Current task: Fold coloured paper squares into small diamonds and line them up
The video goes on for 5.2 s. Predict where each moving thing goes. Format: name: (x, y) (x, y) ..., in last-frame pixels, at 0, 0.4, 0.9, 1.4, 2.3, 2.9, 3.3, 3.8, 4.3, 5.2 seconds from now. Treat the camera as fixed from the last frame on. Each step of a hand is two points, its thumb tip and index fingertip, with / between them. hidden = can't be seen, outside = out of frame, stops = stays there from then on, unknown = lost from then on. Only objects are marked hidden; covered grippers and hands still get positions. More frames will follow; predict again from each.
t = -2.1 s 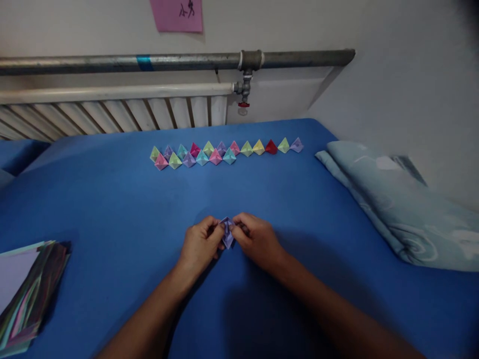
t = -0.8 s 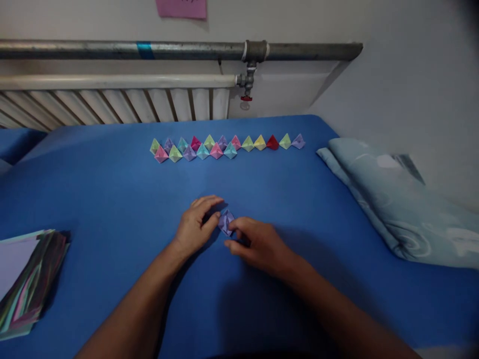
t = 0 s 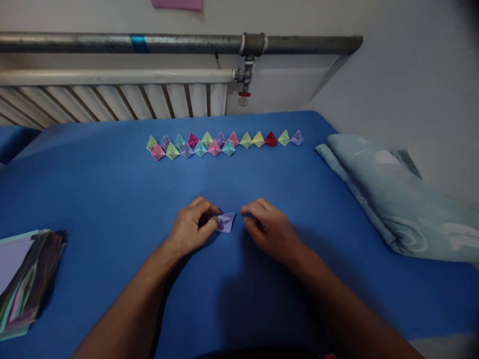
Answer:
purple folded paper diamond: (226, 222) (224, 222) (227, 225) (229, 223) (228, 223) (228, 225) (222, 225) (223, 222) (247, 157) (241, 146)
left hand: (216, 217)/(220, 216) (215, 214)/(219, 213) (219, 219)/(219, 219) (224, 218)/(224, 221) (222, 215)/(221, 221) (221, 222)/(221, 220) (205, 219)/(205, 221) (205, 216)/(205, 221) stops
right hand: (249, 217)/(237, 214) (237, 222)/(237, 214) (239, 218)/(231, 206) (233, 218)/(230, 216) (232, 215)/(230, 215) (233, 220)/(231, 216) (241, 226)/(237, 230) (229, 235)/(226, 240) (254, 163)/(250, 165) (245, 149)/(242, 150)

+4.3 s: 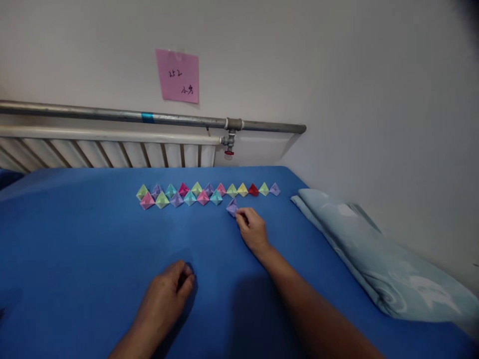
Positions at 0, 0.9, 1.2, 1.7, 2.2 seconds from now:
purple folded paper diamond: (233, 208) (227, 197) stops
right hand: (239, 215)/(235, 217) (231, 200)/(228, 200) (236, 209)/(232, 212) (231, 210)/(227, 207) (229, 209)/(226, 205)

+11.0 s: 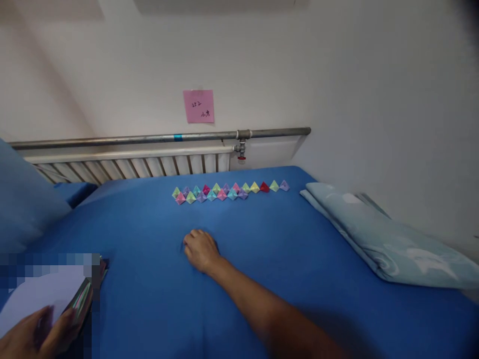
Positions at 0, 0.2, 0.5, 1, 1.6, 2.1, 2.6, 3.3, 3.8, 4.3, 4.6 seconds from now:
lavender paper sheets: hidden (22, 307) (18, 306) (1, 313) (3, 312) (8, 310) (12, 308) outside outside outside outside

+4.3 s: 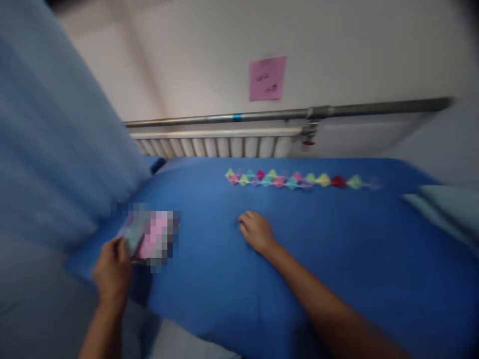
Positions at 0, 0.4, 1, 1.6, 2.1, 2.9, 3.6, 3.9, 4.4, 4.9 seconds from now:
pink paper square: (153, 233) (153, 233) (153, 233) (153, 233) (138, 231) (130, 224) (291, 259) (304, 290) (298, 242) (290, 234)
lavender paper sheets: (122, 226) (121, 225) (125, 229) (128, 231) (126, 228) (131, 233) (135, 237) stops
right hand: (241, 224)/(236, 224) (238, 222)/(235, 224) (237, 221)/(234, 224) (237, 222)/(234, 223) (237, 222)/(234, 223) (237, 222)/(234, 224) (296, 223)/(283, 243) (304, 257)/(291, 243) (321, 229)/(309, 228) (307, 236)/(303, 229)

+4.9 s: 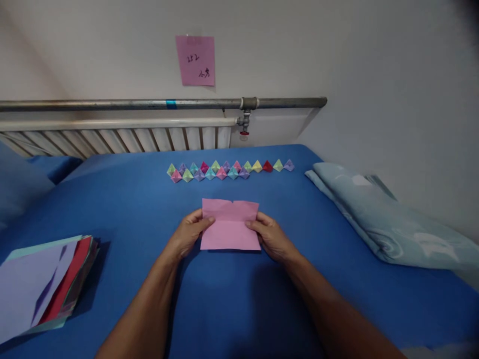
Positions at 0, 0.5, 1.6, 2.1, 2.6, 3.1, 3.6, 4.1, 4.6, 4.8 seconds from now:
pink paper square: (231, 224) (232, 216) (235, 283) (234, 281) (231, 271) (233, 269) (232, 272) (229, 271) (230, 276) (236, 280)
left hand: (217, 218)/(218, 212) (210, 225)/(214, 212) (219, 285)/(224, 275) (235, 303)/(241, 295) (235, 292)/(236, 291) (234, 286)/(232, 289) (228, 288)/(229, 288) (244, 303)/(240, 291) (239, 297)/(238, 289) (234, 300)/(238, 297)
right hand: (244, 223)/(242, 217) (253, 226)/(247, 211) (258, 296)/(251, 298) (269, 297)/(253, 293) (261, 280)/(258, 282) (259, 276)/(261, 281) (259, 276)/(258, 273) (263, 280)/(251, 272) (260, 286)/(252, 275) (261, 301)/(254, 269)

